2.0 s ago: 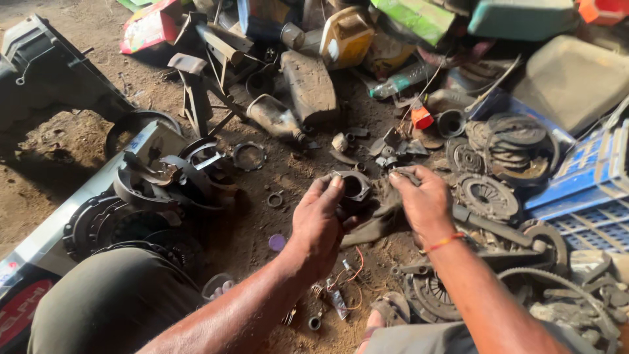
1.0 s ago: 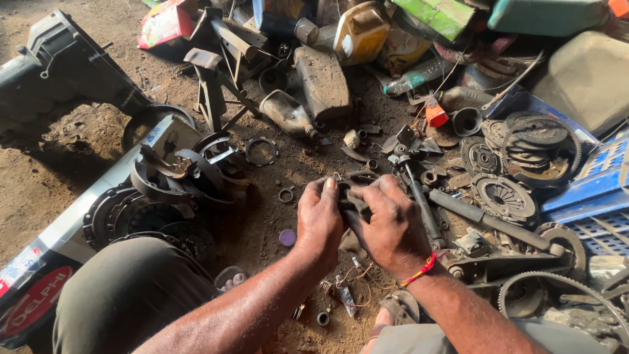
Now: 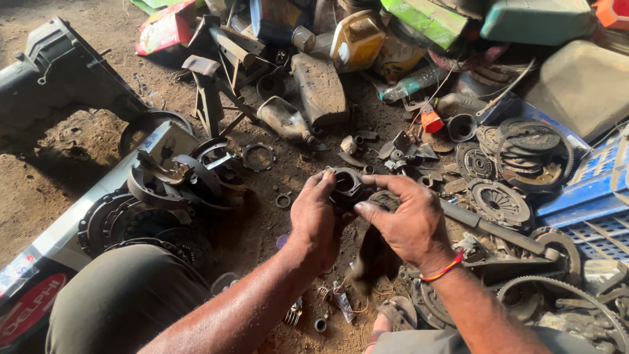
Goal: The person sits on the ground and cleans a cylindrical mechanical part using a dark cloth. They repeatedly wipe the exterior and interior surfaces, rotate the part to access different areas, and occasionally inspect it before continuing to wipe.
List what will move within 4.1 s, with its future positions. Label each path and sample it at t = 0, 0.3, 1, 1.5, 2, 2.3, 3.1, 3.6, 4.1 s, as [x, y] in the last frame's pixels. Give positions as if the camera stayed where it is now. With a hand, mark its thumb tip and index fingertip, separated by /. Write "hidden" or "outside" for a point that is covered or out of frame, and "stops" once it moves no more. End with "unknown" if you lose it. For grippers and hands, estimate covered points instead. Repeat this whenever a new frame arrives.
cylindrical metal bearing: [346, 186] [346, 185] [353, 187] [345, 185] [349, 193] [350, 199] [362, 198] [375, 231] [357, 202]
dark dirty cloth: [375, 239] [370, 214] [367, 215] [371, 228] [358, 229] [359, 229] [406, 193] [408, 195] [376, 183]
left hand: [327, 175]/[339, 171] [328, 175]/[342, 171] [336, 175]/[349, 175] [326, 169]/[341, 164] [336, 181]/[345, 180] [337, 184]/[346, 185] [342, 178]/[365, 186] [369, 203]/[390, 219] [344, 178]/[373, 187]
right hand: [360, 208]/[365, 182] [359, 203]/[364, 187] [355, 206]/[365, 203] [390, 182]/[392, 173] [361, 205]/[360, 197] [358, 201]/[360, 191] [419, 165]/[415, 164] [416, 169]/[411, 160] [394, 172]/[392, 191]

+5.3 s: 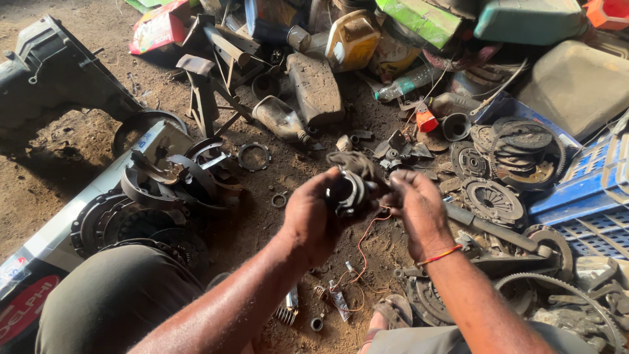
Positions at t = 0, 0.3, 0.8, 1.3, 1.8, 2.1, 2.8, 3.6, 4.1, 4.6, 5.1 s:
cylindrical metal bearing: [346, 193] [346, 191] [339, 189] [347, 195] [352, 205] [353, 207] [366, 222] [356, 216] [349, 207] [348, 207] [354, 208]
dark dirty cloth: [368, 172] [363, 169] [372, 198] [388, 191] [362, 205] [359, 206] [386, 217] [364, 207] [373, 221] [364, 235] [357, 245]
left hand: [330, 169]/[357, 173] [327, 165]/[356, 173] [322, 166]/[344, 169] [325, 175]/[347, 181] [343, 188]/[356, 174] [345, 193]/[351, 178] [354, 200]/[364, 186] [349, 202]/[354, 179] [335, 180]/[351, 171] [336, 188]/[335, 167] [341, 192]/[346, 166]
right hand: [396, 182]/[392, 179] [365, 208]/[361, 193] [384, 186]/[380, 190] [414, 163]/[410, 168] [362, 196]/[362, 186] [362, 197]/[353, 190] [404, 180]/[398, 177] [370, 198]/[365, 199] [382, 188]/[373, 183] [368, 197]/[359, 191] [364, 204]/[362, 202]

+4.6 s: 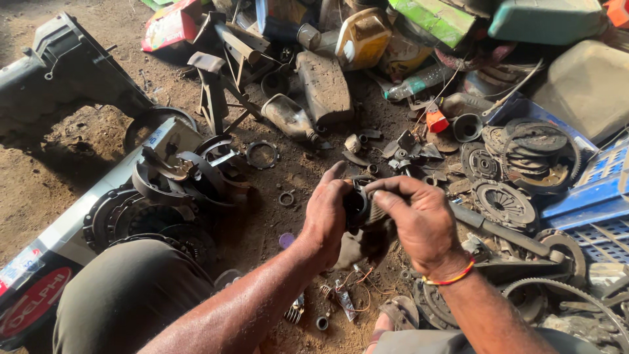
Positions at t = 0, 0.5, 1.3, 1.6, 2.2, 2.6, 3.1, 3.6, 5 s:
cylindrical metal bearing: [356, 206] [362, 207] [359, 203] [356, 207] [340, 193] [340, 187] [370, 202] [365, 196] [357, 188]
dark dirty cloth: [371, 234] [364, 244] [365, 235] [365, 221] [340, 249] [368, 237] [380, 225] [371, 219] [383, 229]
left hand: [344, 186]/[343, 165] [349, 190]/[354, 164] [350, 192]/[356, 166] [342, 190]/[345, 164] [326, 174]/[329, 154] [324, 159]/[337, 156] [364, 188]/[372, 177] [361, 186]/[362, 170] [340, 164]/[359, 167]
right hand: [377, 196]/[368, 190] [372, 203]/[370, 200] [370, 198]/[367, 190] [369, 201]/[364, 186] [352, 235]/[347, 218] [394, 192]/[399, 175] [386, 192]/[389, 176] [374, 196]/[377, 195] [409, 180]/[406, 174]

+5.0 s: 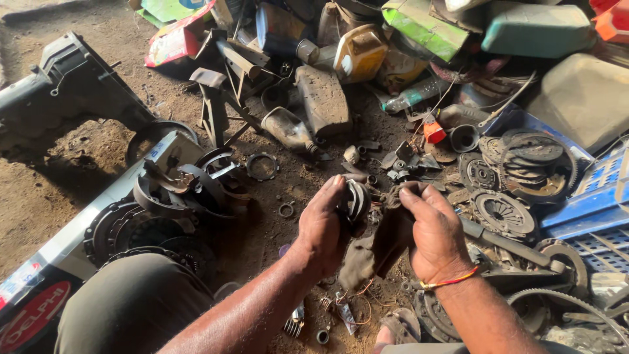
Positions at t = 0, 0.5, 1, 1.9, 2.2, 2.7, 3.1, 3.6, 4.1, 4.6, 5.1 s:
cylindrical metal bearing: [355, 202] [353, 206] [365, 217] [362, 213] [372, 215] [359, 214] [358, 217] [365, 205] [375, 197] [367, 205] [371, 207]
dark dirty cloth: [381, 241] [368, 208] [379, 219] [396, 212] [405, 217] [397, 205] [376, 209] [375, 196] [398, 191] [377, 196] [380, 200]
left hand: [338, 178]/[357, 181] [335, 183]/[352, 199] [354, 197]/[365, 206] [343, 187]/[371, 199] [365, 204]/[368, 209] [343, 194]/[367, 207] [348, 193]/[370, 205] [353, 190]/[371, 197] [379, 207]/[377, 187] [384, 211]/[370, 188] [383, 219]/[375, 190]
right hand: [406, 193]/[403, 187] [351, 221]/[359, 205] [378, 197]/[386, 203] [418, 179]/[416, 170] [433, 177]/[428, 168] [431, 176]/[421, 162] [380, 206]/[372, 201] [371, 215]/[369, 184] [417, 186]/[397, 182] [387, 196]/[380, 194] [394, 196]/[385, 187]

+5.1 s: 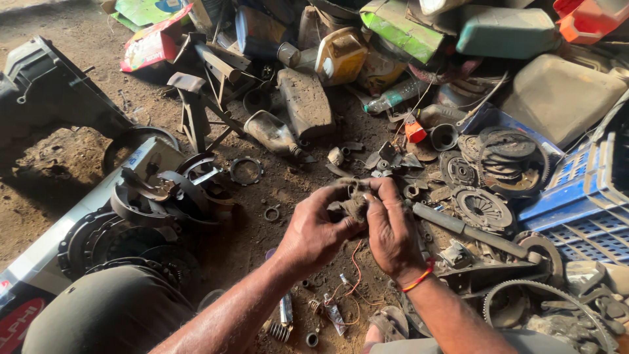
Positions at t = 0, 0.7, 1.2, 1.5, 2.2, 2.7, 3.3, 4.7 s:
cylindrical metal bearing: [351, 207] [371, 239] [342, 207] [342, 213] [345, 200] [348, 207] [348, 202] [366, 214]
dark dirty cloth: [360, 200] [376, 217] [360, 200] [357, 213] [356, 208] [362, 213] [360, 200] [383, 207]
left hand: [363, 219]/[355, 190] [381, 261]/[381, 221] [338, 189]/[354, 201] [336, 188]/[353, 215] [349, 198]/[354, 187] [367, 218]/[362, 175] [339, 184]/[354, 187] [373, 227]/[359, 206]
right hand: [373, 195]/[365, 187] [373, 205]/[362, 201] [352, 227]/[353, 185] [354, 234]/[349, 185] [366, 212]/[359, 182] [373, 201]/[366, 183] [354, 216]/[358, 175] [399, 191]/[390, 189]

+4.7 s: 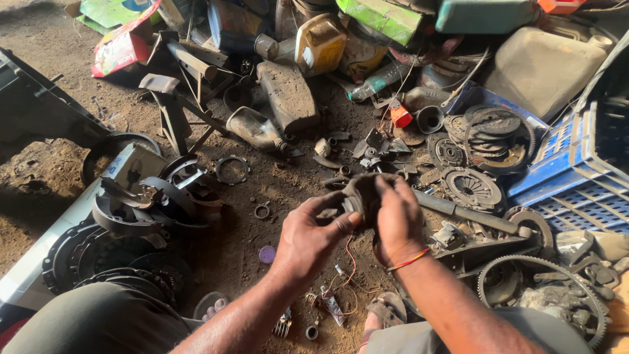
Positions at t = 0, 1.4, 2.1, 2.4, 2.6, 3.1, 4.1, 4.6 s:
cylindrical metal bearing: [349, 205] [323, 204] [356, 219] [349, 206] [348, 199] [342, 196] [334, 193] [333, 187]
dark dirty cloth: [368, 196] [336, 195] [372, 203] [382, 189] [387, 186] [377, 186] [376, 207] [384, 201]
left hand: [357, 218]/[342, 197] [350, 222]/[327, 188] [376, 250]/[362, 194] [372, 232]/[356, 182] [365, 223]/[347, 176] [356, 221]/[313, 142] [346, 214]/[316, 144] [348, 211]/[314, 142]
right hand: [383, 179]/[374, 177] [342, 200]/[331, 185] [339, 229]/[339, 213] [382, 178]/[369, 171] [399, 166]/[381, 166] [393, 166]/[366, 163] [373, 177]/[366, 174] [398, 157]/[394, 145]

